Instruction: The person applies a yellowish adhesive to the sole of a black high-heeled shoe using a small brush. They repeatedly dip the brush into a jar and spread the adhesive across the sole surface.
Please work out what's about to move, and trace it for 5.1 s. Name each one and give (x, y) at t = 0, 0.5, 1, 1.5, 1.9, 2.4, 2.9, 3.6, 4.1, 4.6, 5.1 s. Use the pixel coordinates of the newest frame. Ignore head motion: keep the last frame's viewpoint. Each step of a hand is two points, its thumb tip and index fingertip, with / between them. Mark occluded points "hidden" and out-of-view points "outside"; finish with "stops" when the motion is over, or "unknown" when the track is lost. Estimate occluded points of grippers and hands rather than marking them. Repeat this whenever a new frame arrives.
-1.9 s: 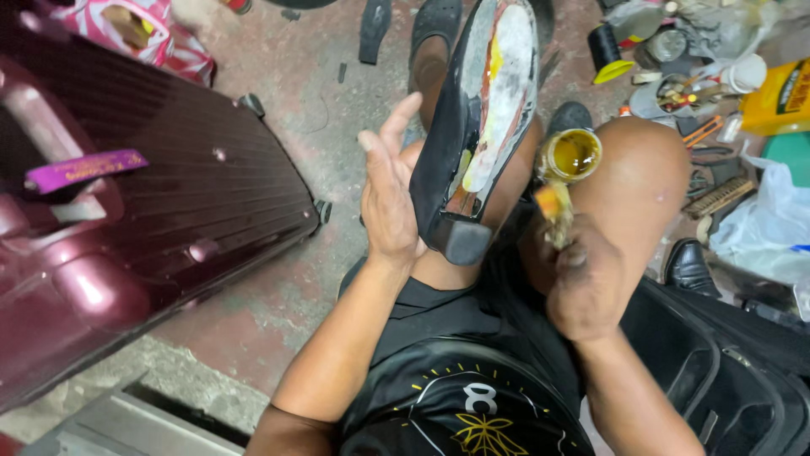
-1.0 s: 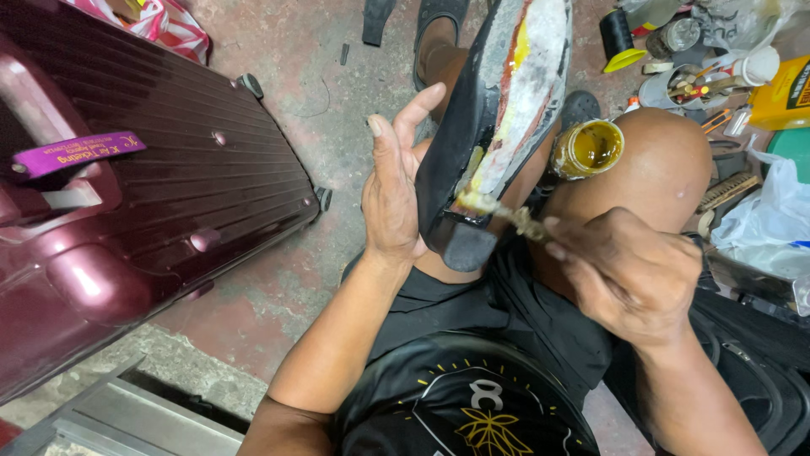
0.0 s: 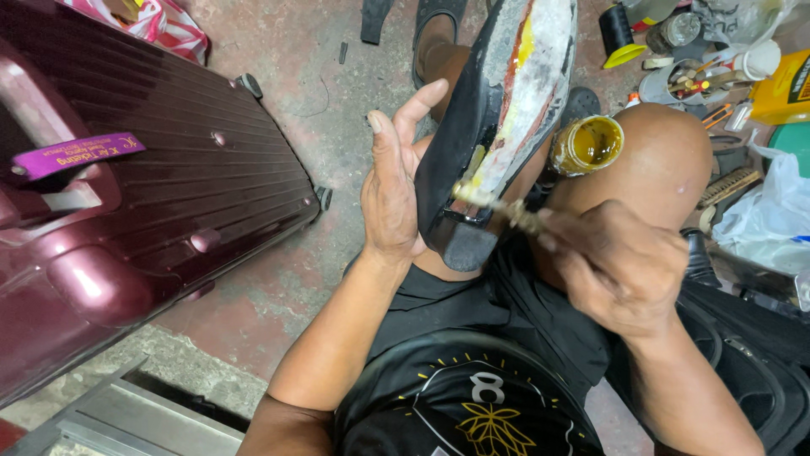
black high-heeled shoe: (497, 129) (495, 129) (500, 140) (490, 146) (477, 141) (471, 133) (457, 106) (459, 102) (482, 89) (495, 94) (494, 101)
small glue brush: (519, 215) (531, 194) (506, 226) (524, 232) (541, 226) (528, 232) (715, 158) (659, 161) (617, 180) (556, 207) (550, 208)
left hand: (370, 118)/(441, 84) (369, 119)/(440, 87) (367, 121)/(442, 93) (368, 122)/(442, 101) (368, 120)/(443, 101) (366, 113)/(443, 91) (364, 110)/(431, 79) (361, 93)/(440, 64) (372, 85)/(452, 55) (385, 88)/(464, 62) (384, 90)/(465, 64)
right hand: (559, 236)/(551, 214) (569, 221)/(567, 200) (547, 245)/(544, 225) (562, 258)/(562, 228) (577, 261)/(578, 229) (572, 259)/(569, 236) (767, 200)/(773, 179) (699, 165)/(683, 160) (790, 327)/(782, 302) (612, 237)/(597, 209) (603, 243)/(588, 212)

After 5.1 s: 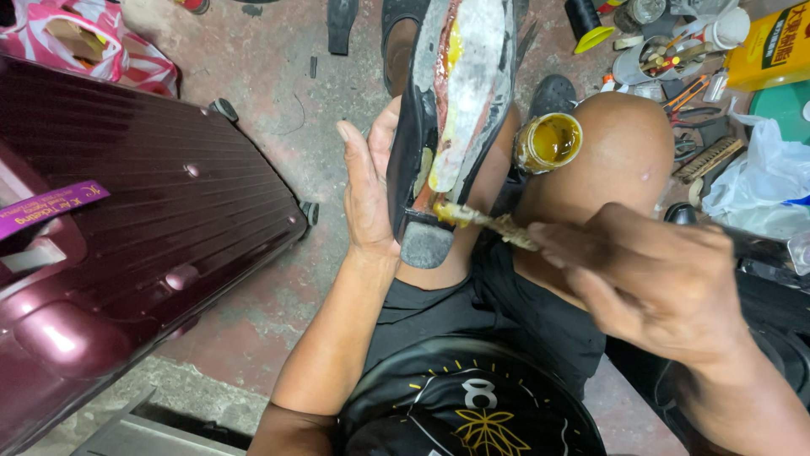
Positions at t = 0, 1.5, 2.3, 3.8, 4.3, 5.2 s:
black high-heeled shoe: (451, 127) (440, 128) (431, 124) (452, 92) (447, 236) (412, 128)
small glue brush: (511, 231) (537, 186) (516, 208) (613, 213) (599, 223) (639, 132)
left hand: (339, 128)/(418, 94) (343, 133)/(416, 93) (338, 132)/(412, 94) (342, 134)/(432, 101) (358, 160)/(411, 195) (329, 140)/(376, 121)
right hand: (569, 261)/(547, 232) (570, 230)/(570, 201) (556, 224)/(560, 204) (481, 263)/(533, 226) (581, 272)/(558, 216) (678, 176)/(697, 165)

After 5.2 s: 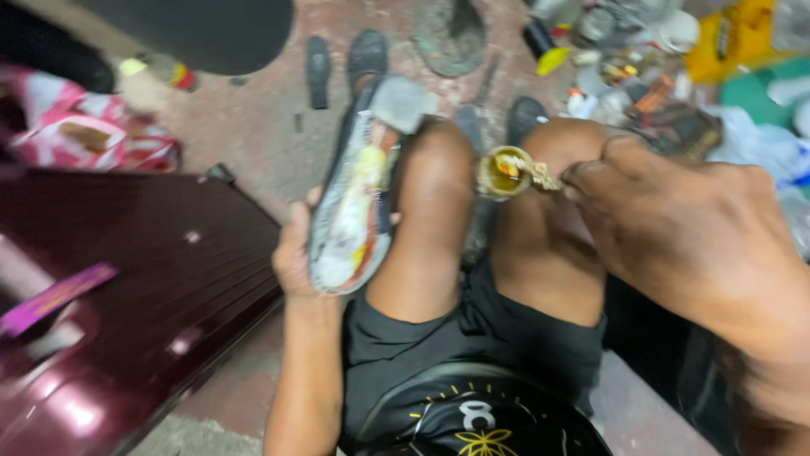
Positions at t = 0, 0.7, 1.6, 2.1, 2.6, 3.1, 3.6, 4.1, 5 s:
black high-heeled shoe: (361, 187) (376, 157) (445, 144) (435, 142) (434, 140) (408, 133) (403, 140) stops
small glue brush: (539, 175) (558, 207) (512, 188) (478, 225) (485, 200) (461, 236) (460, 186) (462, 178) (444, 214)
left hand: (287, 209)/(327, 186) (285, 187)/(353, 203) (351, 197)/(407, 213) (346, 191)/(408, 202) (342, 189)/(400, 206) (328, 168)/(386, 196) (326, 174)/(391, 184) (326, 170)/(387, 191) (327, 182)/(395, 170)
right hand: (577, 209)/(591, 198) (606, 223)/(584, 201) (545, 203)/(541, 177) (528, 230)/(509, 209) (516, 205)/(508, 183) (501, 237)/(478, 221) (496, 196)/(485, 181) (499, 195)/(485, 178) (481, 220)/(465, 204)

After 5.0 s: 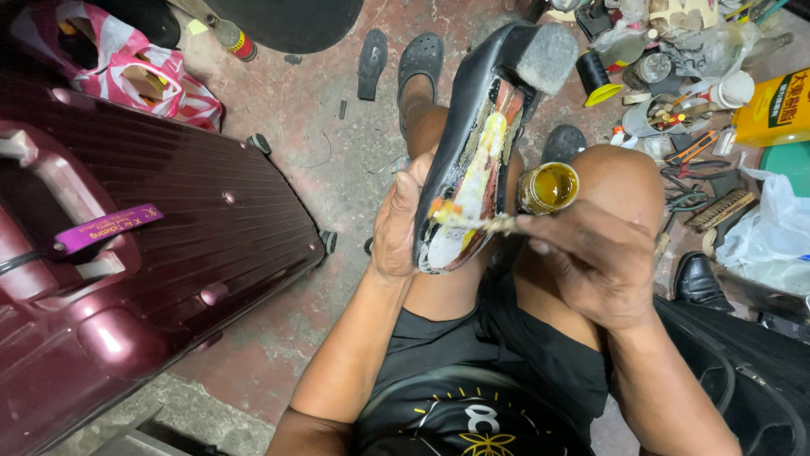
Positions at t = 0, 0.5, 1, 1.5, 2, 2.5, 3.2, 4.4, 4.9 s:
black high-heeled shoe: (478, 147) (467, 141) (432, 149) (423, 144) (455, 133) (463, 142) (440, 140) (417, 141) (409, 149)
small glue brush: (501, 224) (480, 261) (595, 213) (623, 212) (551, 263) (505, 229) (501, 226) (507, 226) (507, 269)
left hand: (398, 173)/(462, 173) (388, 162)/(448, 180) (357, 175)/(419, 164) (354, 149)/(415, 141) (382, 129)/(452, 139) (386, 138)/(466, 134) (372, 138)/(437, 133) (340, 152)/(413, 148) (326, 157)/(404, 158)
right hand: (536, 237)/(526, 218) (537, 274)/(519, 257) (640, 240)/(655, 231) (670, 208)/(654, 207) (604, 279)/(588, 260) (543, 237)/(535, 219) (535, 231)/(521, 209) (547, 244)/(535, 225) (547, 280)/(531, 266)

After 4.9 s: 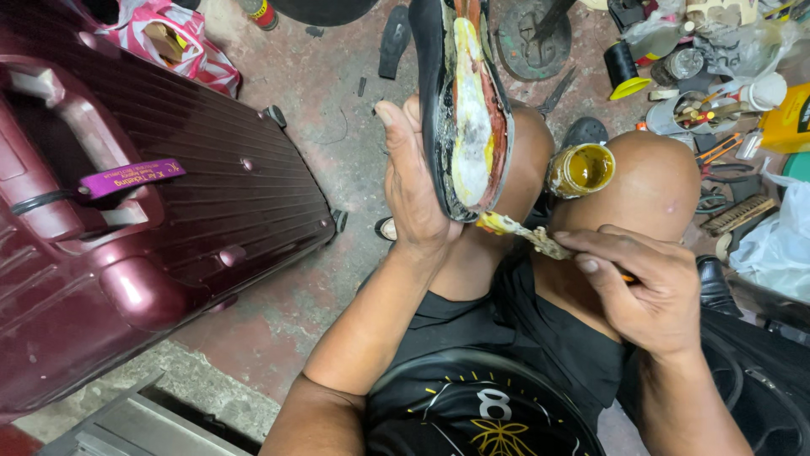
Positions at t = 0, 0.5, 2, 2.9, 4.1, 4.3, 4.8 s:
black high-heeled shoe: (462, 104) (466, 110) (473, 114) (469, 124) (491, 109) (496, 109) (488, 111)
small glue brush: (544, 242) (522, 233) (510, 226) (650, 190) (622, 212) (593, 200) (575, 225)
left hand: (375, 106)/(456, 113) (382, 113)/(453, 101) (392, 119)/(463, 96) (389, 113)/(474, 84) (403, 103)/(493, 87) (408, 107)/(504, 89) (405, 106)/(495, 88)
right hand: (587, 255)/(571, 240) (565, 246)/(548, 227) (554, 248)/(543, 225) (694, 221)/(702, 215) (654, 223)/(662, 209) (632, 219)/(629, 200) (618, 245)/(605, 227)

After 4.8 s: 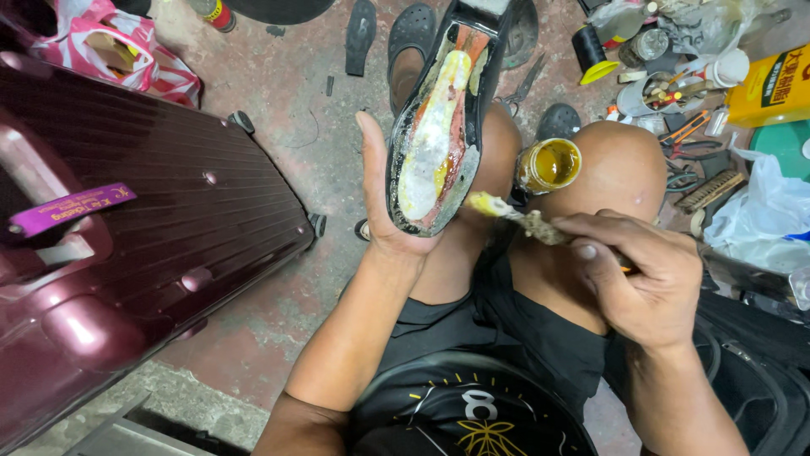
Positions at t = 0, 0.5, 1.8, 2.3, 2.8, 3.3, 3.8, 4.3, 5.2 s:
black high-heeled shoe: (443, 114) (455, 124) (465, 131) (438, 134) (436, 151) (449, 142) (457, 148) (448, 146) (455, 156)
small glue brush: (539, 227) (542, 198) (555, 179) (640, 183) (580, 178) (775, 256) (536, 214) (521, 239) (563, 156)
left hand: (356, 115)/(448, 90) (360, 109)/(470, 71) (362, 133)/(457, 132) (336, 137)/(443, 124) (323, 148)/(426, 140) (341, 136)/(439, 135) (349, 143)/(439, 145) (344, 143)/(436, 132) (351, 156)/(438, 155)
right hand: (582, 245)/(569, 228) (589, 217)/(579, 199) (609, 211)/(592, 184) (695, 205)/(684, 193) (622, 179)/(634, 173) (719, 241)/(705, 214) (590, 236)/(584, 207) (586, 256)/(574, 231) (595, 203)/(611, 171)

